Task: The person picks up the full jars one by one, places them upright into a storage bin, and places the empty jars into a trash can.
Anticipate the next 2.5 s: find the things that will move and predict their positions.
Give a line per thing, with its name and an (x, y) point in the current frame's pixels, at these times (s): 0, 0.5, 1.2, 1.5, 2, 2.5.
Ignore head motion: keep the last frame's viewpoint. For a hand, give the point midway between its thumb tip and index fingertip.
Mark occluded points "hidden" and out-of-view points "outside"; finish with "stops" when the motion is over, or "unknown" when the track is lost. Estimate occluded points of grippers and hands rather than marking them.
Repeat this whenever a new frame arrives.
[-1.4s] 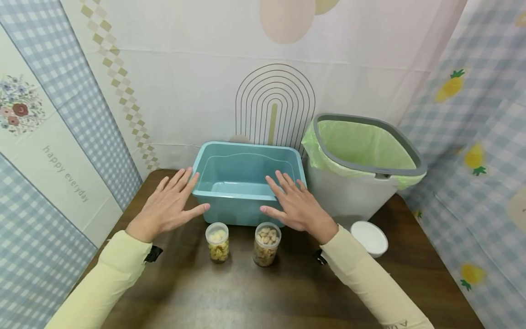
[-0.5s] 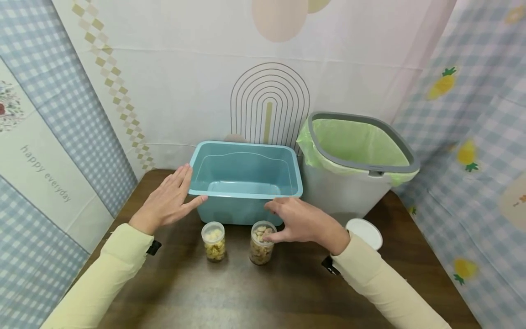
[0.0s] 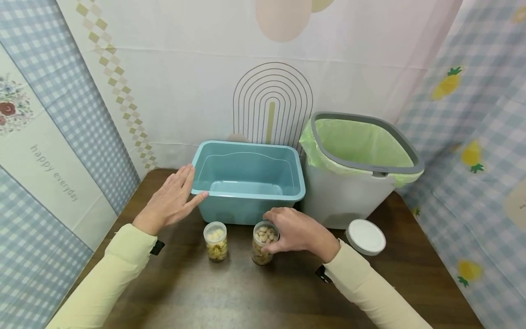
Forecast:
clear jar of beige nuts: (264, 244) (264, 244) (268, 242) (271, 236) (273, 223) (269, 197)
right hand: (266, 236) (268, 238) (273, 235) (275, 228) (276, 212) (274, 184)

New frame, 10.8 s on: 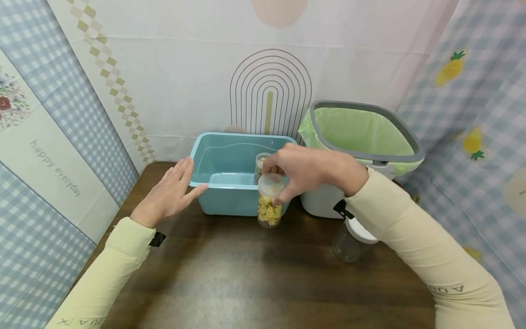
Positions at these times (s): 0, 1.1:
small clear jar of yellow food: (271, 201) (260, 154)
right hand: (272, 192) (263, 143)

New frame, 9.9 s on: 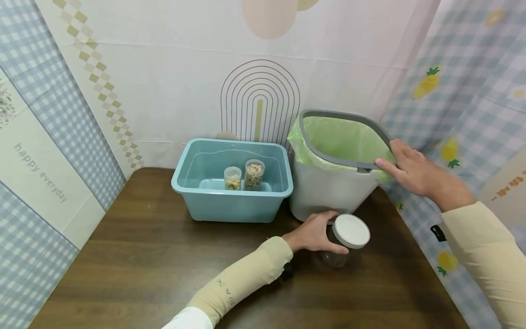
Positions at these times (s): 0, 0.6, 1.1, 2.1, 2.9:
empty clear jar with white lid: (344, 241) (345, 240) (326, 240) (290, 229) (305, 189)
left hand: (346, 232) (347, 231) (328, 231) (294, 220) (306, 178)

